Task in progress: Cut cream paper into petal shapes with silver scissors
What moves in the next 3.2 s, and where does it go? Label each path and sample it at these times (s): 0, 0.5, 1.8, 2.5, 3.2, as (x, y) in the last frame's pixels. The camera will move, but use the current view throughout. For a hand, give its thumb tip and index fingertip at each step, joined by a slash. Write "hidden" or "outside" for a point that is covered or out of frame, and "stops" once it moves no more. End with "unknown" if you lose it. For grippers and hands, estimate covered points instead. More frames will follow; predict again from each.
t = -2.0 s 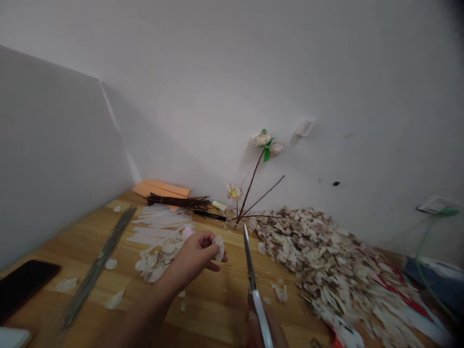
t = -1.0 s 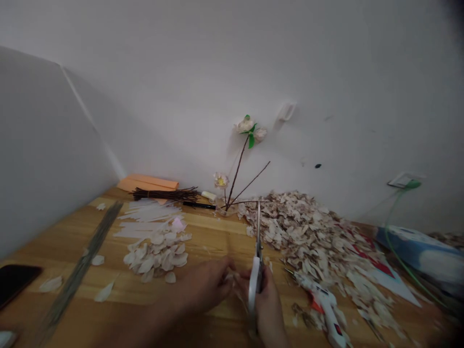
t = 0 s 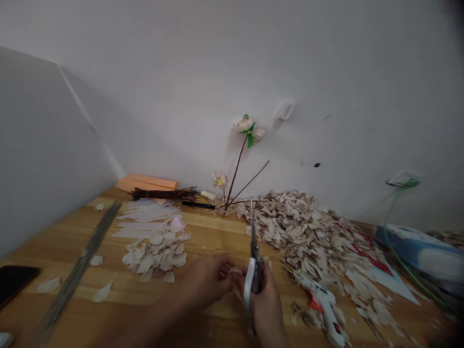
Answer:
silver scissors: (254, 259) (254, 261) (254, 259) (249, 257) (269, 256)
cream paper petal: (234, 273) (233, 271) (232, 268) (208, 258) hidden
left hand: (233, 279)/(237, 274) (234, 278)/(240, 274) (227, 278)/(239, 274) (208, 256)/(207, 259) (143, 226)/(147, 215)
right hand: (236, 272)/(247, 266) (239, 273)/(247, 264) (239, 272)/(246, 265) (240, 273)/(244, 263) (253, 267)/(260, 261)

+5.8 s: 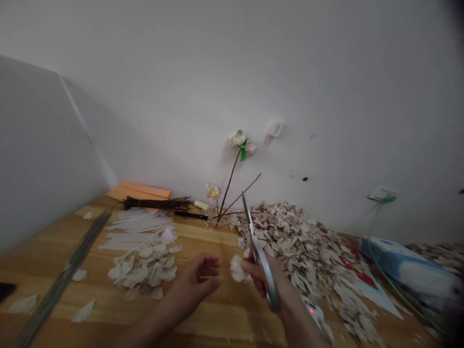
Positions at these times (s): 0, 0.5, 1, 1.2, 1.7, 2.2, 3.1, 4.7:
silver scissors: (257, 250) (251, 265) (239, 277) (241, 282) (250, 275) (251, 272) (241, 274) (245, 282)
cream paper piece: (239, 269) (225, 287) (216, 271) (219, 275) (226, 277) (227, 281) (222, 279) (220, 274)
left hand: (222, 275)/(219, 265) (225, 285)/(221, 274) (215, 263)/(205, 261) (219, 267)/(209, 266) (226, 270)/(220, 277) (228, 286)/(221, 278) (222, 277)/(221, 278) (223, 274)/(217, 264)
right hand: (239, 262)/(248, 260) (230, 272)/(238, 281) (221, 292)/(233, 272) (225, 288)/(232, 279) (230, 279)/(238, 278) (232, 280)/(241, 278) (227, 284)/(235, 277) (225, 285)/(233, 281)

